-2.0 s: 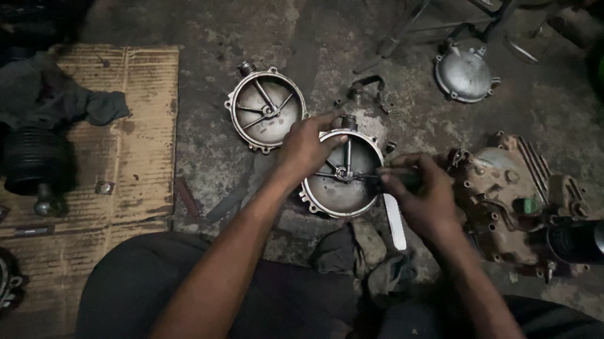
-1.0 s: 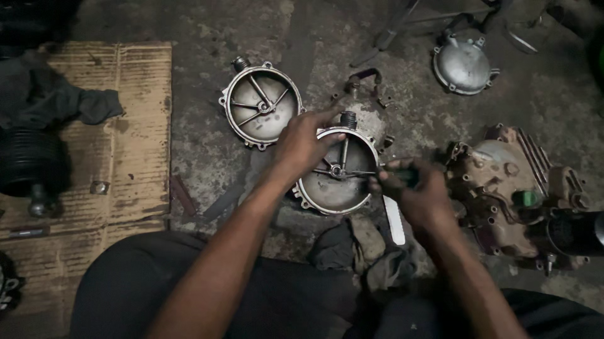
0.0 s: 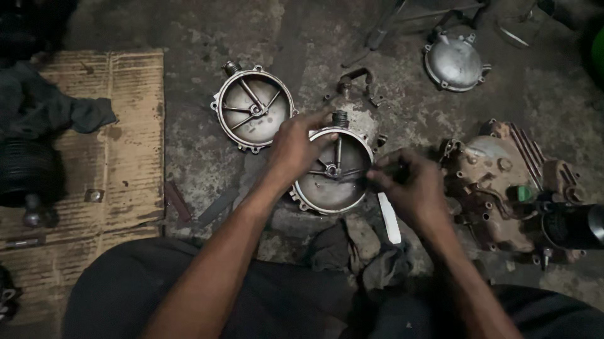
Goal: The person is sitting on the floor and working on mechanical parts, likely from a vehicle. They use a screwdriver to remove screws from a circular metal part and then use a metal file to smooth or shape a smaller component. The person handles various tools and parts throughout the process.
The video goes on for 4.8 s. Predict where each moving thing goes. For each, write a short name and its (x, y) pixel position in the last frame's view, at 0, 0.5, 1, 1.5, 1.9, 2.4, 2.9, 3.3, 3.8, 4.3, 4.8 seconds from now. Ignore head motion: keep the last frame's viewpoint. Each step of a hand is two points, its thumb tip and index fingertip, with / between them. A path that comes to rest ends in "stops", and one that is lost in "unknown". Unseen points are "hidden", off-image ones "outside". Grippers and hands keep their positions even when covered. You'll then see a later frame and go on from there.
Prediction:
round ribbed metal clutch cover: (332, 170) (331, 162) (331, 162) (334, 170) (318, 180) (314, 193) (348, 223) (359, 226) (379, 239) (344, 282) (331, 211)
green-handled screwdriver: (376, 173) (369, 184) (365, 180) (360, 187) (371, 193) (384, 202) stops
metal shaft with lever bracket: (339, 151) (329, 142) (329, 142) (337, 150) (328, 162) (362, 169) (385, 173) (394, 175) (410, 176) (418, 159) (424, 143)
small dark coil spring: (340, 119) (324, 114) (324, 113) (337, 118) (340, 132) (361, 169) (388, 172) (397, 170) (413, 173) (247, 173) (247, 173)
left hand: (334, 139)/(329, 107) (324, 131)/(311, 108) (328, 129)/(314, 108) (333, 145)/(317, 132) (329, 154)/(321, 137) (332, 171)/(334, 155) (368, 203)/(352, 186) (368, 210)/(353, 188) (387, 229)/(378, 208) (380, 279)/(392, 251) (355, 194)/(339, 173)
right hand: (373, 176)/(381, 169) (364, 187)/(363, 178) (362, 183)/(366, 174) (360, 187)/(362, 181) (383, 189)/(389, 192) (372, 163)/(353, 156) (378, 142)/(375, 154) (386, 134)/(386, 152) (403, 138)/(397, 148) (455, 134)/(435, 143) (452, 119)/(442, 136)

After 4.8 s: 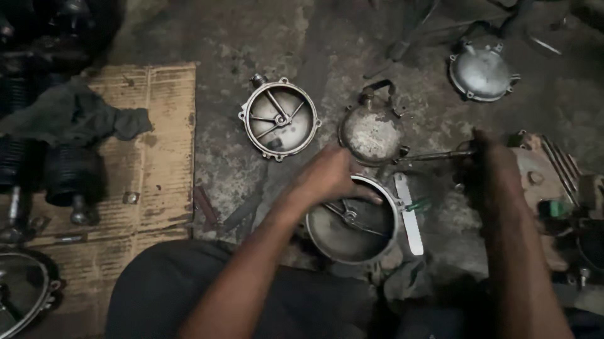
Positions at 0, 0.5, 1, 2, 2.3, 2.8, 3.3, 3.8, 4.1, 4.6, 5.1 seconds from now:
round ribbed metal clutch cover: (352, 219) (345, 207) stops
metal shaft with lever bracket: (448, 154) (422, 175) (431, 200) (431, 200) (431, 200) (431, 200) (431, 200) (431, 200) hidden hidden hidden
small metal cam sleeve: hidden hidden hidden hidden hidden (372, 177) (375, 164) (377, 157) (375, 161) (378, 162) (378, 167)
left hand: (376, 203)/(360, 182) (355, 181)/(330, 174) (264, 178)/(254, 167) (285, 174)/(279, 159) (313, 165)/(308, 154) (302, 155)/(304, 152) (367, 167)/(367, 158) (371, 156)/(374, 151) (370, 157)/(368, 161) (376, 159)/(371, 160) (377, 164)/(377, 168)
right hand: (477, 129)/(467, 147) (435, 153)/(433, 163) (400, 265)/(369, 260) outside (361, 211)/(354, 213) (376, 174)/(371, 168) (384, 169)/(378, 166) (383, 168)/(384, 153) (378, 175)/(380, 151) (373, 177)/(379, 150) (373, 179)/(381, 159)

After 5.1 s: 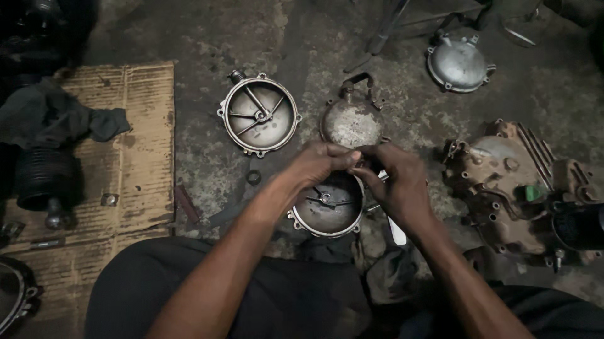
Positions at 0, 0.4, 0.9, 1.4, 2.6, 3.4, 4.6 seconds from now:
small metal cam sleeve: (360, 160) (357, 161) (363, 146) (366, 147) hidden hidden hidden
left hand: (360, 157)/(360, 161) (353, 155)/(357, 158) (356, 149)/(361, 149) (360, 150)/(360, 150) (328, 154)/(330, 144) (320, 177)/(319, 171) (311, 184)/(307, 171)
right hand: (354, 171)/(361, 151) (354, 170)/(359, 152) (360, 163)/(364, 139) (360, 162)/(368, 137) (420, 172)/(418, 159) (421, 169)/(432, 166) (354, 176)/(351, 167)

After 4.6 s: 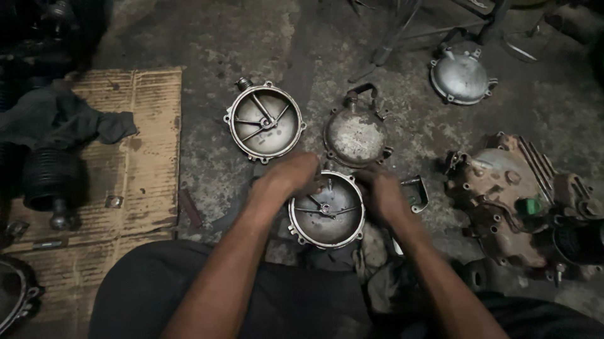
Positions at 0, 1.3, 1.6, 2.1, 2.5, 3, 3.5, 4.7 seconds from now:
metal shaft with lever bracket: (412, 183) (412, 183) (396, 185) (407, 170) (414, 129) (407, 135) (410, 138) (376, 156)
small dark coil spring: (257, 183) (257, 183) (257, 183) (257, 183) (257, 183) (257, 183) hidden (359, 163)
left hand: (313, 191)/(310, 178) (322, 189)/(330, 181) (312, 171)/(317, 164) (311, 174)/(314, 171) (324, 183)/(322, 170) (319, 175)/(324, 168) (264, 175)/(261, 170) (341, 139)/(326, 138)
right hand: (356, 185)/(353, 175) (347, 194)/(343, 184) (400, 170)/(403, 165) (423, 168)/(418, 160) (437, 121)/(440, 116) (429, 128)/(432, 123) (429, 128)/(435, 125) (391, 150)/(395, 154)

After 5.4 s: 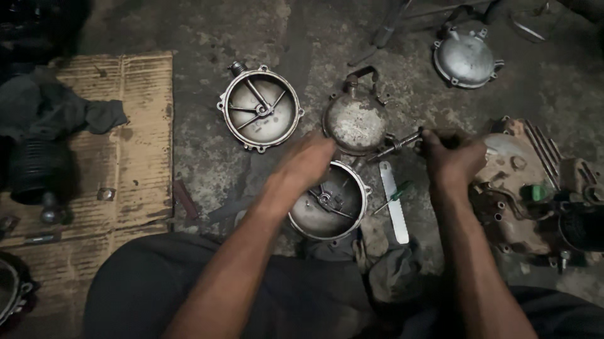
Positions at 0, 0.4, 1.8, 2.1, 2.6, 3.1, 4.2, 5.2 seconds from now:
round ribbed metal clutch cover: (327, 200) (329, 201) (330, 196) (329, 195) (356, 148) (420, 97) (440, 86) (440, 86)
metal shaft with lever bracket: (406, 141) (405, 140) (363, 159) (363, 153) (412, 143) (431, 137) (415, 124) (416, 123)
left hand: (324, 153)/(329, 151) (330, 155)/(331, 154) (341, 164)/(343, 144) (338, 164)/(347, 138) (330, 123)/(316, 114) (416, 105)/(363, 85) (443, 119)/(426, 116) (377, 287)/(377, 268)
right hand: (428, 133)/(434, 137) (426, 130)/(429, 133) (363, 147)/(359, 151) (371, 143)/(374, 143) (423, 120)/(415, 125) (455, 124)/(444, 125) (456, 122)/(452, 126) (411, 131)/(416, 129)

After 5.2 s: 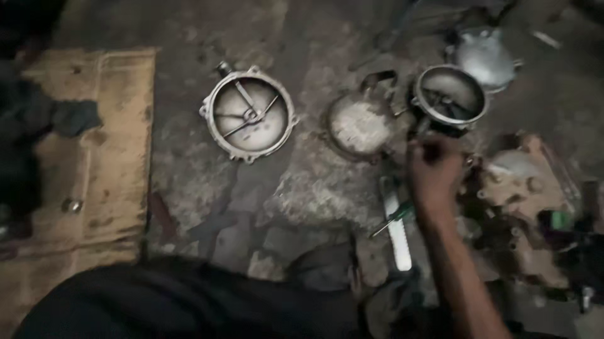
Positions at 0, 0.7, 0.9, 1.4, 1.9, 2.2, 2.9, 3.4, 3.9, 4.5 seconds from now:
green-handled screwdriver: (394, 218) (394, 218) (394, 218) (396, 212) (397, 208) (400, 191) (394, 147) stops
grimy domed metal cover with lever: (360, 126) (360, 126) (352, 129) (325, 209) (339, 209) (335, 209) (339, 197) (337, 197) (335, 195) (332, 198)
flat serrated metal blade: (396, 226) (396, 226) (396, 226) (396, 226) (396, 226) (411, 226) (462, 179) (415, 201) (364, 232) (353, 241)
left hand: (373, 321)/(374, 297) (382, 314)/(380, 295) (342, 206)/(336, 195) (339, 188)/(337, 130) (344, 171)/(345, 130) (320, 150)/(320, 127) (316, 144)/(320, 121) (327, 145)/(326, 123) (319, 147)/(321, 133) (329, 145)/(326, 125)
right hand: (415, 143)/(420, 141) (389, 157)/(393, 147) (375, 163)/(383, 150) (365, 226)/(365, 201) (397, 235)/(413, 227) (404, 219)/(415, 210) (441, 139)/(444, 141) (393, 176)/(393, 173) (359, 195)/(357, 179) (359, 195)/(359, 180)

